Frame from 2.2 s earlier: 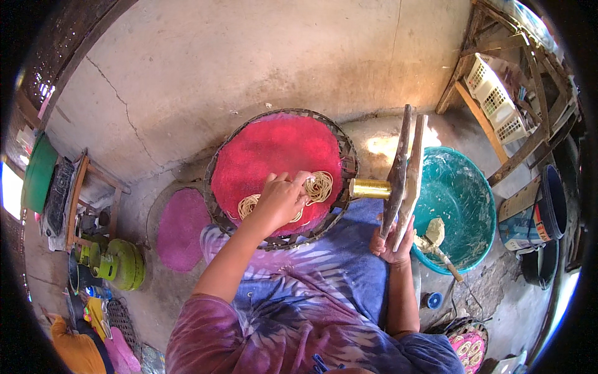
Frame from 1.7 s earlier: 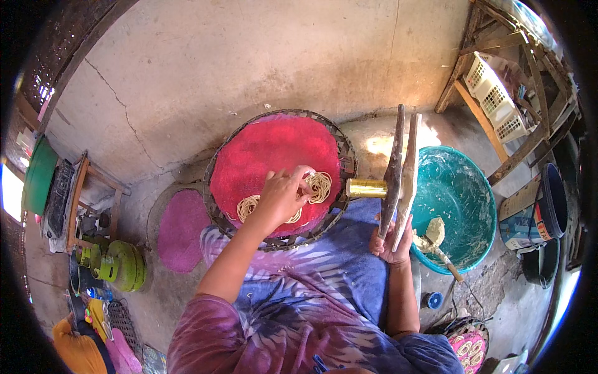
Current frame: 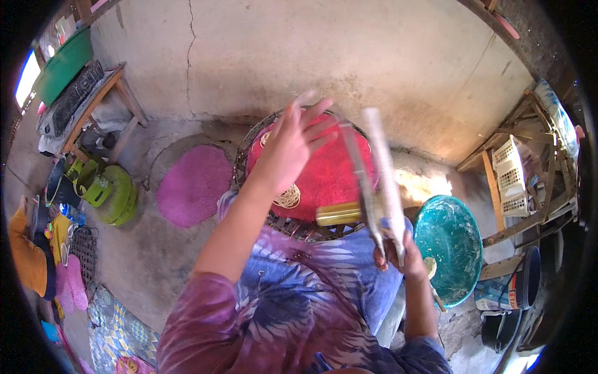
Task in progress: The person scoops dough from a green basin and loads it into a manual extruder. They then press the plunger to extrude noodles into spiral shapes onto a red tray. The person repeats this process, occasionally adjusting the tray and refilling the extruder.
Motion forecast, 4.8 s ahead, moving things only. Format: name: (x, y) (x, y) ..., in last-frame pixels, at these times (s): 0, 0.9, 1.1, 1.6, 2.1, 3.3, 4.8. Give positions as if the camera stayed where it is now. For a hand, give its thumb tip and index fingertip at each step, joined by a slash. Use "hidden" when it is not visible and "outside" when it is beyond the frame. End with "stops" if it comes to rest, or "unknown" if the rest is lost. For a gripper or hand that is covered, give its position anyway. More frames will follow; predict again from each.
brass extruder barrel with dark wooden handle: (360, 208) (329, 176) (325, 183) (345, 181) (347, 175) (276, 251) (398, 177)
pale wooden extruder plunger: (389, 187) (338, 158) (334, 165) (355, 162) (358, 159) (285, 231) (450, 214)
dough spatula with wooden handle: (436, 296) (436, 296) (436, 296) (436, 296) (436, 296) (436, 296) (437, 271)
left hand: (282, 111)/(312, 108) (261, 93)/(277, 113) (261, 95)/(276, 117) (325, 139)/(335, 145) (331, 163)/(327, 164) (286, 261)/(288, 243) (423, 202)/(428, 187)
right hand: (410, 232)/(376, 238) (367, 168)/(369, 198) (369, 180)/(370, 213) (388, 187)/(380, 212) (386, 185)/(376, 200) (341, 257)/(328, 252) (442, 256)/(439, 256)

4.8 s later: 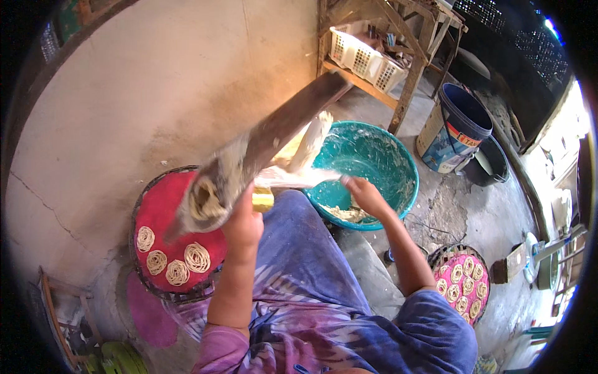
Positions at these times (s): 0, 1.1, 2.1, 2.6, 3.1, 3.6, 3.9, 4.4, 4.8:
brass extruder barrel with dark wooden handle: (213, 194) (248, 162) (247, 128) (229, 167) (180, 167) (176, 171) (207, 185) (206, 187) (183, 172)
pale wooden extruder plunger: (294, 168) (302, 178) (277, 79) (176, 156) (114, 228) hidden hidden hidden hidden
dough spatula with wooden handle: (353, 208) (352, 215) (314, 137) (277, 147) (250, 148) (254, 142) (360, 160) (358, 145) (216, 123)
left hand: (257, 187)/(248, 172) (277, 164)/(264, 148) (257, 133)/(243, 109) (219, 162)/(209, 152) (197, 171)/(179, 156) (192, 171)/(179, 156) (213, 191)/(197, 171) (209, 191)/(194, 170) (193, 174)/(178, 159)
right hand: (351, 186)/(352, 186) (352, 217)/(352, 219) (328, 162)/(316, 143) (304, 172)/(284, 151) (324, 175)/(275, 152) (333, 173)/(284, 143) (283, 201)/(236, 183) (281, 196)/(242, 179) (278, 193)/(230, 142)

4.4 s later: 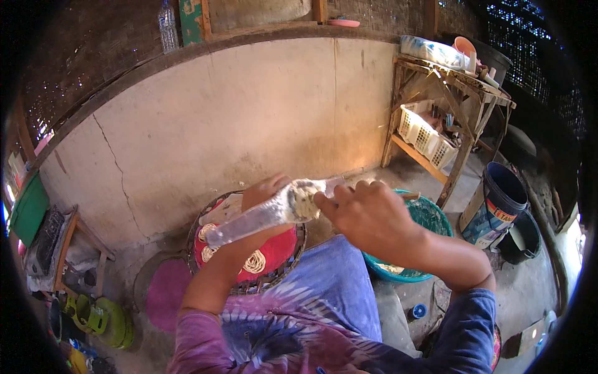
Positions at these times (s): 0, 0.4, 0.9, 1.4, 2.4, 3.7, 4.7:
brass extruder barrel with dark wooden handle: (294, 202) (280, 186) (283, 189) (158, 195) (169, 237) (290, 284) (273, 216)
pale wooden extruder plunger: hidden hidden (215, 213) (231, 194) (265, 271) (299, 250) (279, 194)
dough spatula with wooden handle: (406, 196) (314, 160) (309, 208) (324, 277) (390, 267) hidden (373, 271)
left hand: (295, 206)/(289, 187) (287, 190)/(280, 176) (286, 187)/(276, 177) (186, 176)/(178, 173) (187, 239)/(184, 235) (305, 302)/(311, 279) (215, 182)/(231, 171)
right hand: (353, 212)/(332, 195) (349, 213)/(331, 171) (326, 243)/(323, 221) (350, 284)/(339, 274) (394, 263)/(397, 246) (323, 290)/(315, 241) (299, 195)/(309, 223)

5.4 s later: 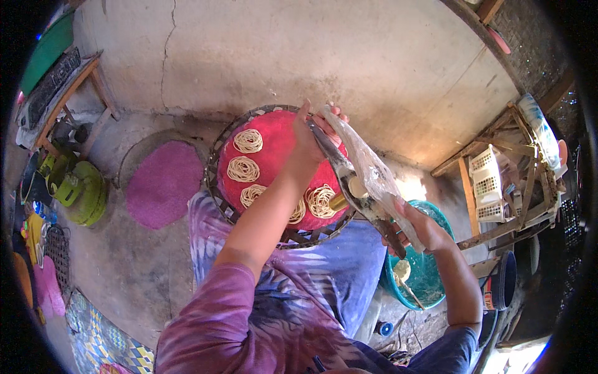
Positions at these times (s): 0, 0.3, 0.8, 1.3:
brass extruder barrel with dark wooden handle: (353, 192) (351, 189) (307, 160) (230, 271)
pale wooden extruder plunger: (374, 176) (367, 168) (349, 168) (257, 299)
left hand: (302, 97)/(327, 103) (298, 102)/(317, 106) (244, 86)/(265, 91) (111, 203)/(174, 281)
right hand: (402, 197)/(382, 223) (394, 189)/(357, 196) (341, 199)/(334, 186) (341, 189)/(328, 182)

